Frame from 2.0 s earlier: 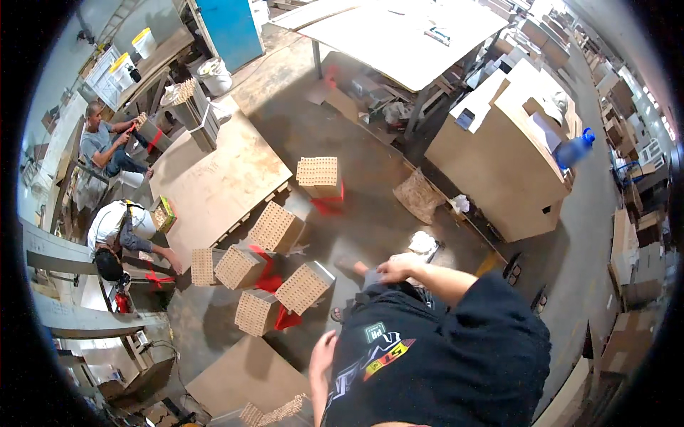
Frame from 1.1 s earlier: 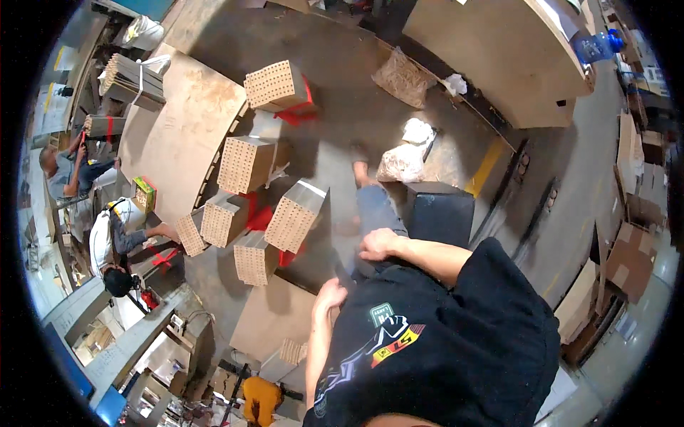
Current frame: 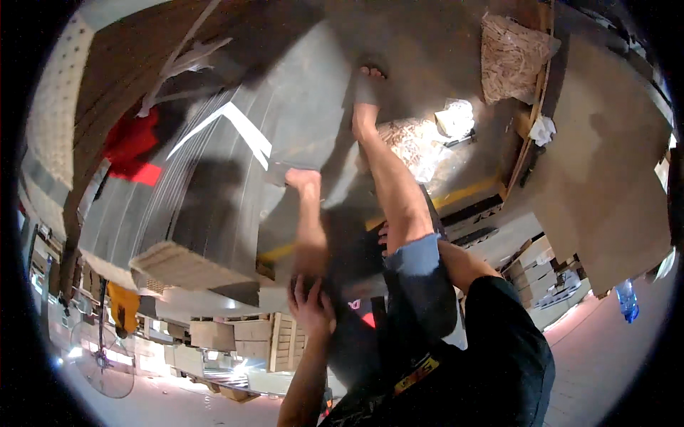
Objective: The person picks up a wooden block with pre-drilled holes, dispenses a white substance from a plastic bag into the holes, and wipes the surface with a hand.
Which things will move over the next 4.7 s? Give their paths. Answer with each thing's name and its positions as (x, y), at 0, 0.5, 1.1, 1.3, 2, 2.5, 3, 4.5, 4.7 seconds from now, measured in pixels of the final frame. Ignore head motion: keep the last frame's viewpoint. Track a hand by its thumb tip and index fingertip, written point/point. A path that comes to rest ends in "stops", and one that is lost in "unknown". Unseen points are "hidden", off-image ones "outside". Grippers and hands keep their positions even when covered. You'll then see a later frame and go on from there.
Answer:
left hand: (324, 293)/(319, 280) (320, 288)/(312, 276) (380, 276)/(369, 267) (416, 316)/(413, 302) (291, 293)/(284, 286) (354, 308)/(343, 305) (399, 301)/(399, 289) (310, 259)/(284, 256) (301, 255)/(272, 253)
right hand: (357, 77)/(357, 69) (380, 72)/(380, 67) (451, 176)/(433, 169) (448, 278)/(452, 260) (518, 191)/(529, 166) (485, 250)/(485, 225) (457, 271)/(465, 266) (465, 252)/(488, 235) (439, 250)/(459, 239)

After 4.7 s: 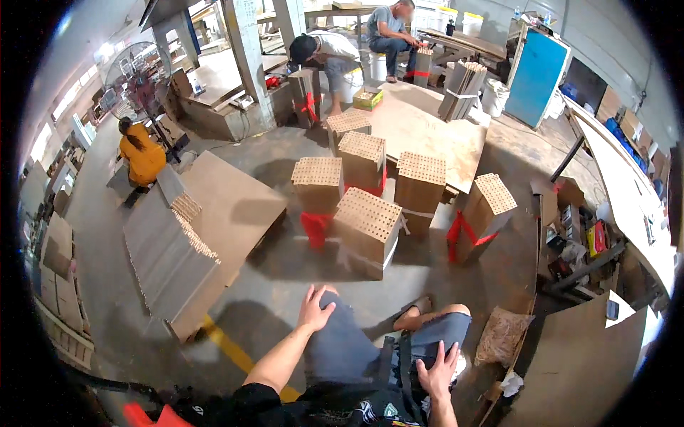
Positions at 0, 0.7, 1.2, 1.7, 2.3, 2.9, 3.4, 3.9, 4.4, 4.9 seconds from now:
bundle of drilled wooden boards with white tie: (368, 228) (368, 228) (368, 228) (352, 250) (352, 245) (368, 263) (384, 303) (389, 291) (390, 298) (390, 297)
left hand: (334, 304)/(324, 286) (326, 306)/(328, 303) (341, 255)/(344, 256) (343, 276)/(354, 275) unknown
right hand: (422, 362)/(446, 342) (440, 345)/(457, 330) (406, 269)/(407, 268) (395, 256)/(390, 260) (382, 236)/(381, 242) (386, 246)/(382, 253) (412, 291)/(400, 296) (407, 290)/(421, 277) (403, 297)/(421, 284) (427, 284)/(416, 283)

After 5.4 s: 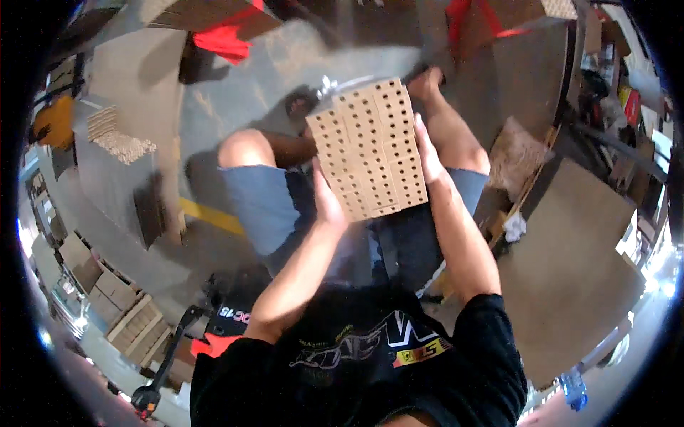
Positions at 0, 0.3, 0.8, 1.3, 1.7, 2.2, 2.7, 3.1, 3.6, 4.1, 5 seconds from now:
bundle of drilled wooden boards with white tie: (369, 149) (356, 157) (370, 156) (375, 146) (365, 147) (370, 131) (354, 132) (364, 128) stops
crumpled white rag: (514, 227) (514, 227) (514, 227) (514, 227) (514, 227) (514, 227) (514, 227) (514, 227) (514, 227) (508, 223) (456, 135)
left hand: (309, 163)/(336, 147) (300, 165)/(322, 151) (291, 109)/(312, 94) (317, 149)/(306, 128) (362, 179)/(336, 148) (354, 179)/(348, 158) (319, 172)/(309, 152) (247, 175)/(235, 152) (248, 170)/(230, 147) (236, 176)/(217, 159) (246, 167)/(227, 150)
right hand: (413, 117)/(393, 108) (419, 111)/(393, 101) (402, 65)/(381, 61) (324, 48)/outside (335, 74)/(362, 30) (412, 169)/(424, 142) (413, 192)/(436, 165) (458, 232)/(470, 219) (437, 219)/(445, 211) (499, 230)/(497, 234) (463, 146)/(460, 146)

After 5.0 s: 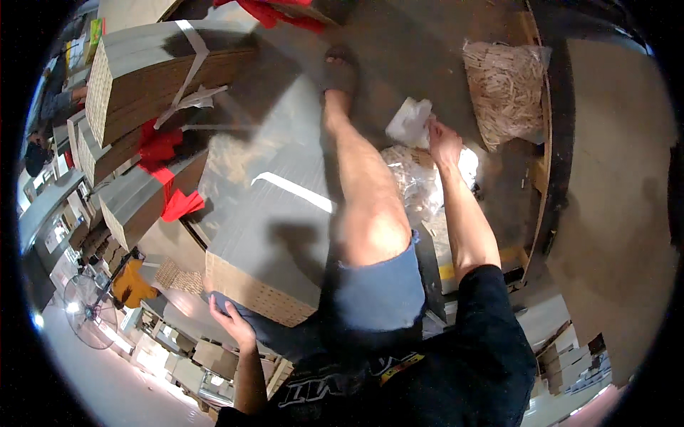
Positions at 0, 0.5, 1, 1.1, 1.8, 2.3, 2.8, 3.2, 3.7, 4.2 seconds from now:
plastic bag of white glue: (467, 165) (461, 158) (461, 164) (463, 164) (406, 382) (315, 398) (369, 425) (361, 418) outside outside
left hand: (225, 303)/(212, 296) (222, 305)/(209, 297) (221, 305)/(207, 298) (223, 299)/(209, 292) (348, 360)/(306, 357) (344, 388)/(334, 378) (305, 389)/(303, 379) outside (318, 420)/(304, 425) (313, 426)/outside
right hand: (430, 125)/(431, 124) (466, 158)/(477, 158) (456, 177)/(461, 183) (464, 184)/(467, 188) (428, 357)/(431, 367) (383, 374)/(367, 328) (409, 410)/(376, 382) (403, 399)/(359, 376) (395, 416)/(374, 385) (393, 414)/(378, 388)

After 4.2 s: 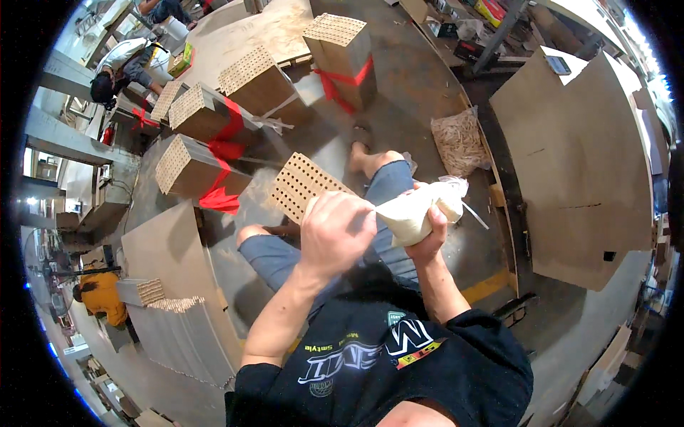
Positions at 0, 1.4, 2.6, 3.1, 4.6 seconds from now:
left hand: (371, 213)/(367, 209) (363, 225)/(367, 220) (361, 235)/(364, 227) (363, 238)/(364, 229) (350, 219)/(349, 212)
right hand: (434, 207)/(414, 183) (438, 211)/(412, 189) (429, 216)/(404, 194) (428, 218)/(403, 197) (431, 203)/(409, 187)

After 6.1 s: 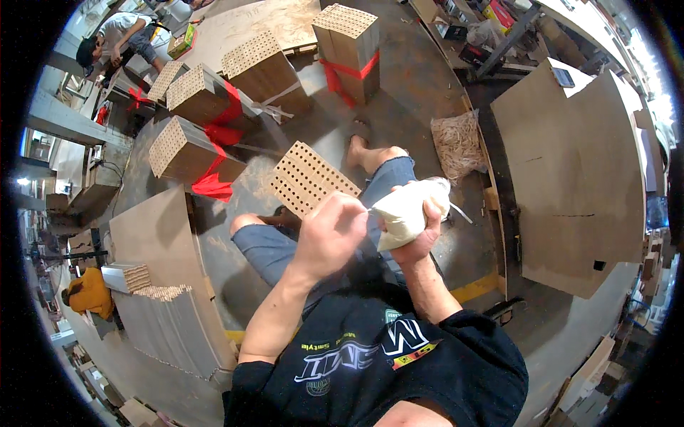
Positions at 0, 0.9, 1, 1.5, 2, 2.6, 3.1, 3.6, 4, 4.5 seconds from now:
plastic bag of white glue: (410, 211) (411, 212) (411, 212) (414, 211) (413, 211) (408, 215) (404, 199) (379, 155) (376, 147) (352, 145)
left hand: (363, 213)/(357, 208) (376, 204)/(372, 200) (374, 203)/(372, 200) (368, 202)/(366, 195) (355, 200)/(353, 197) (362, 214)/(359, 209) (255, 202)/(265, 211) (295, 150)/(293, 136) (296, 121)/(298, 127) (287, 144)/(286, 141)
right hand: (433, 199)/(411, 182) (437, 201)/(413, 183) (437, 201)/(413, 183) (440, 200)/(416, 180) (439, 202)/(417, 182) (431, 205)/(409, 187) (432, 172)/(391, 159) (398, 133)/(374, 128) (395, 129)/(371, 124) (367, 126)/(351, 128)

